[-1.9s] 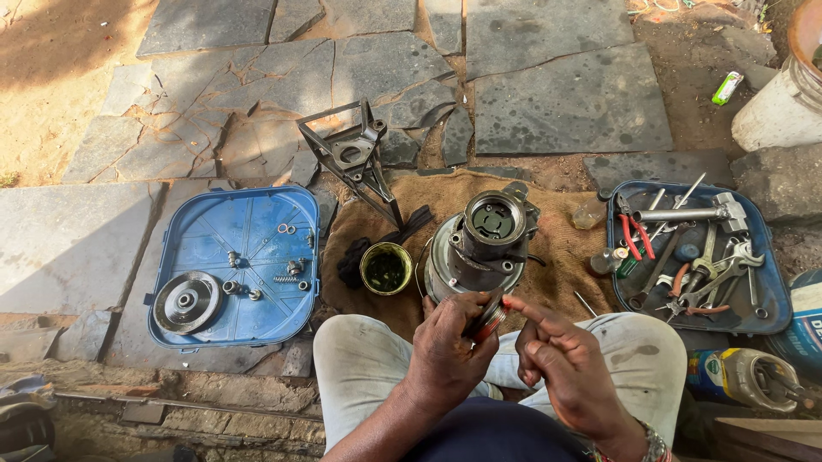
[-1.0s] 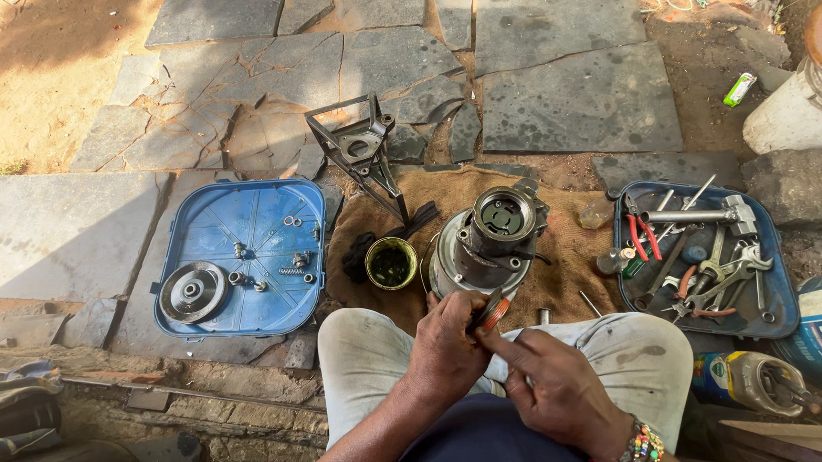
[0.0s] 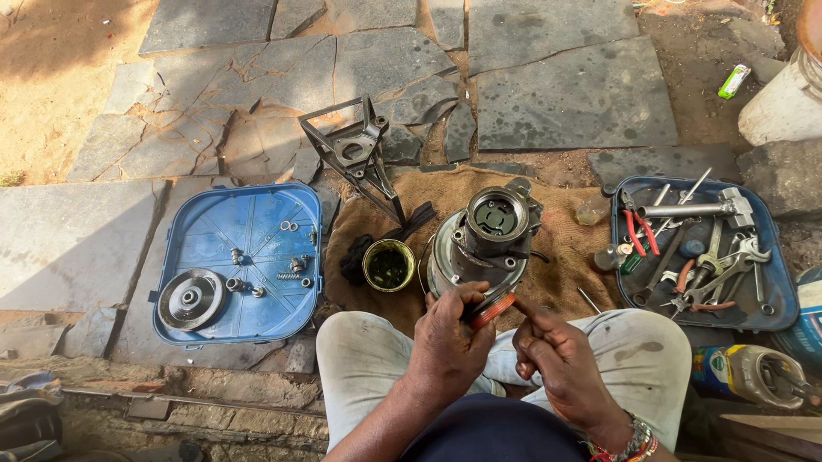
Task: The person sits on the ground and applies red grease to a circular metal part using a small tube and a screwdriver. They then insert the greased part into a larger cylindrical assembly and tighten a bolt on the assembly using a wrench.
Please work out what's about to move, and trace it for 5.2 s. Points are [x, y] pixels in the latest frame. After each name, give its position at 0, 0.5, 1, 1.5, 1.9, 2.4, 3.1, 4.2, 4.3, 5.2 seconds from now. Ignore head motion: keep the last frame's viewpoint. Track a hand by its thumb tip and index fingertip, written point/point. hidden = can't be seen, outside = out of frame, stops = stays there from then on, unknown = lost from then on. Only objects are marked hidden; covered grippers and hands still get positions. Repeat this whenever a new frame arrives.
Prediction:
round metal piston with red seal: [489, 309] [490, 313] [495, 316] [494, 315] [487, 312] [487, 315] [488, 316] [476, 304] [474, 298] [462, 291]
left hand: [489, 325]/[481, 291] [497, 330]/[481, 305] [496, 334]/[484, 303] [498, 330]/[480, 310] [491, 324]/[476, 307] [496, 325]/[476, 312] [495, 323]/[477, 313] [470, 299]/[464, 292] [465, 295]/[463, 289] [454, 284]/[452, 283]
right hand: [524, 341]/[511, 299] [525, 359]/[502, 316] [533, 339]/[516, 302] [517, 354]/[492, 315] [532, 347]/[514, 307] [521, 345]/[506, 306] [525, 349]/[499, 301] [510, 369]/[505, 299] [508, 375]/[500, 304] [513, 357]/[496, 315]

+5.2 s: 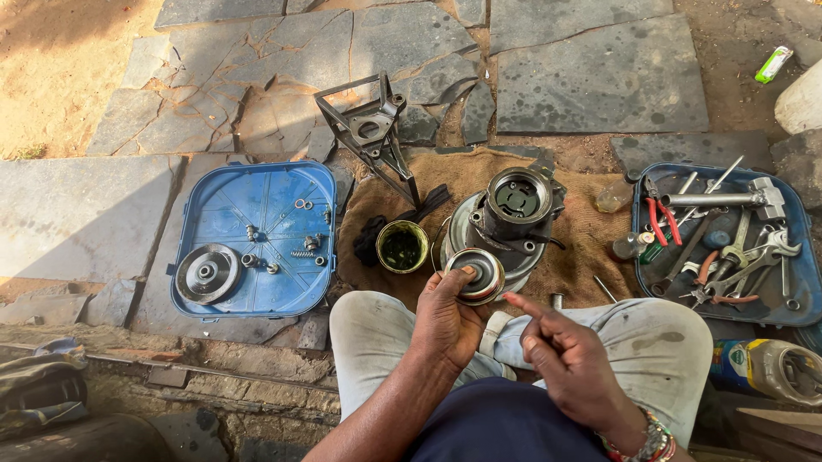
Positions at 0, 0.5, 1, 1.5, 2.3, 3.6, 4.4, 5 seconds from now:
round metal piston with red seal: [474, 276] [464, 283] [475, 290] [482, 289] [419, 305] [457, 303] [508, 297] [524, 304]
left hand: [467, 269]/[464, 267] [456, 275]/[454, 270] [469, 283]/[473, 271] [479, 283]/[483, 268] [418, 298]/[424, 281] [451, 298]/[449, 283] [496, 291]/[497, 279] [512, 300]/[512, 279]
right hand: [525, 344]/[508, 301] [704, 261]/[713, 242] outside/[782, 241] outside/[809, 404] [653, 371]/[656, 363] [675, 351]/[677, 347] [542, 314]/[525, 289] [553, 301]/[522, 285]

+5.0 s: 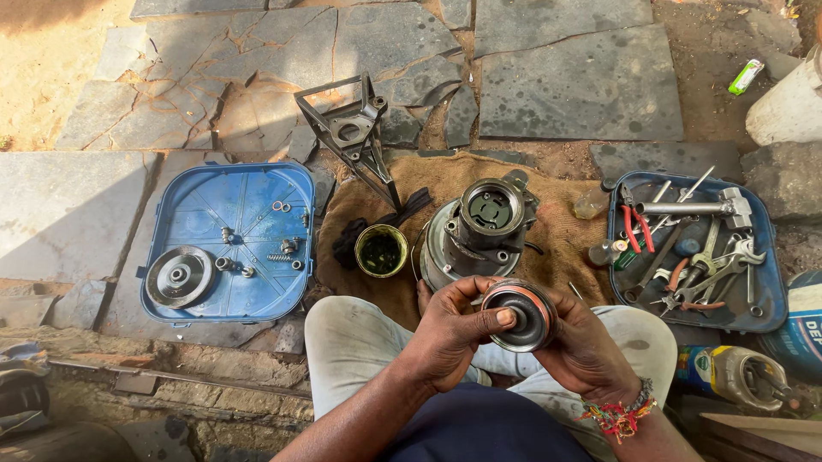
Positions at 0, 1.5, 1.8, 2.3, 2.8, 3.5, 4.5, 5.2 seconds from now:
round metal piston with red seal: [518, 316] [497, 211] [499, 212] [510, 216] stops
left hand: [506, 313]/[506, 291] [516, 255]/[474, 186] [520, 250]/[483, 185] [521, 256]/[487, 191] stops
right hand: [546, 312]/[515, 296] [504, 215]/[504, 199] [505, 217]/[506, 201] [518, 253]/[505, 178] [513, 250]/[502, 181] [514, 248]/[508, 185] [510, 254]/[508, 186] [506, 250]/[515, 184]

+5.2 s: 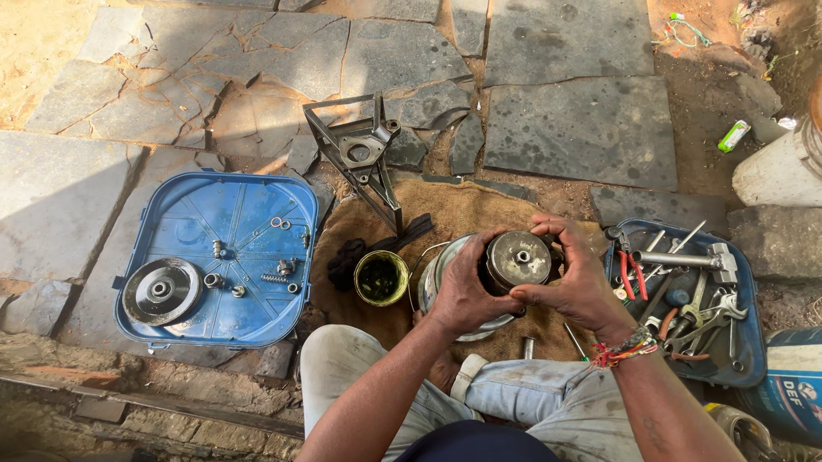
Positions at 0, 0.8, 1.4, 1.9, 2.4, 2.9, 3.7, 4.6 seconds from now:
right hand: [517, 296]/[531, 229] [523, 296]/[524, 232] [525, 297]/[524, 232] [524, 298]/[524, 235] [558, 272]/[559, 234] [808, 352]/[805, 349] outside outside

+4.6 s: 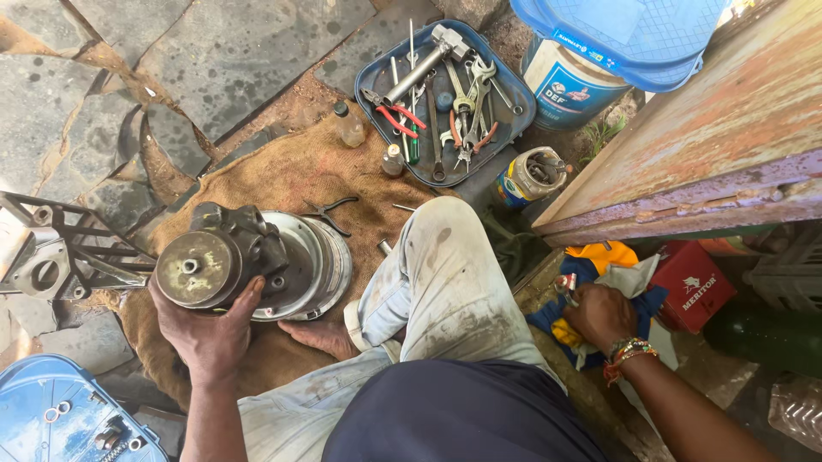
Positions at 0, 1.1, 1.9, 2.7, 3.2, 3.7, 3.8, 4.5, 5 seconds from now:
small red and white tube: [565, 284] hidden [377, 335] outside outside outside outside outside outside
silver open-end wrench: [572, 299] hidden [458, 278] [319, 402] [340, 355] [337, 375] [345, 353] [340, 358] [330, 376]
left hand: [261, 281]/[183, 256] [261, 303]/[182, 263] [267, 325]/[260, 322] [239, 440]/[237, 419] [260, 442]/[247, 420] [260, 435]/[257, 414] [266, 438]/[258, 418] [246, 461]/[237, 432] [253, 435]/[262, 420]
right hand: [566, 308]/[576, 297] [549, 312]/[556, 296] [430, 297]/[423, 285] [273, 422]/[249, 405] [301, 392]/[286, 379] [293, 404]/[275, 387] [305, 389]/[290, 376] [302, 394]/[284, 378] [291, 402]/[275, 386]

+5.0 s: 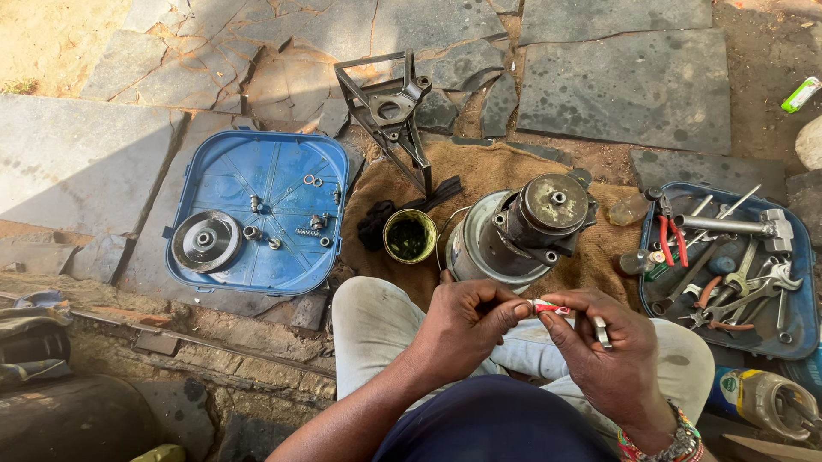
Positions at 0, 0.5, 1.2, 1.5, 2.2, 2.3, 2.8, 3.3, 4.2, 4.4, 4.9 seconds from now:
small red and white tube: [548, 308] [537, 308] [390, 247] [301, 264] [305, 264] stops
silver open-end wrench: [601, 332] [596, 320] [625, 333] [662, 350] [691, 320] [672, 291] [660, 255] [596, 205] [587, 228] [578, 237] [595, 206]
left hand: [526, 311]/[521, 309] [521, 311]/[521, 303] [382, 255]/[384, 255] [301, 263]/[298, 264] [307, 258]/[299, 257] [330, 245]/[323, 243] [544, 257]/[506, 175] [572, 230]/[549, 162] [567, 233]/[549, 167] [566, 233]/[546, 167] [561, 249]/[538, 169]
right hand: [550, 319]/[549, 299] [542, 316]/[539, 299] [629, 296]/[609, 291] [659, 316]/[643, 312] [690, 307]/[677, 295] [685, 301]/[673, 297] [672, 270]/[656, 264] [611, 207]/[606, 212] [603, 241]/[588, 230] [591, 254]/[576, 241] [607, 206]/[608, 219]

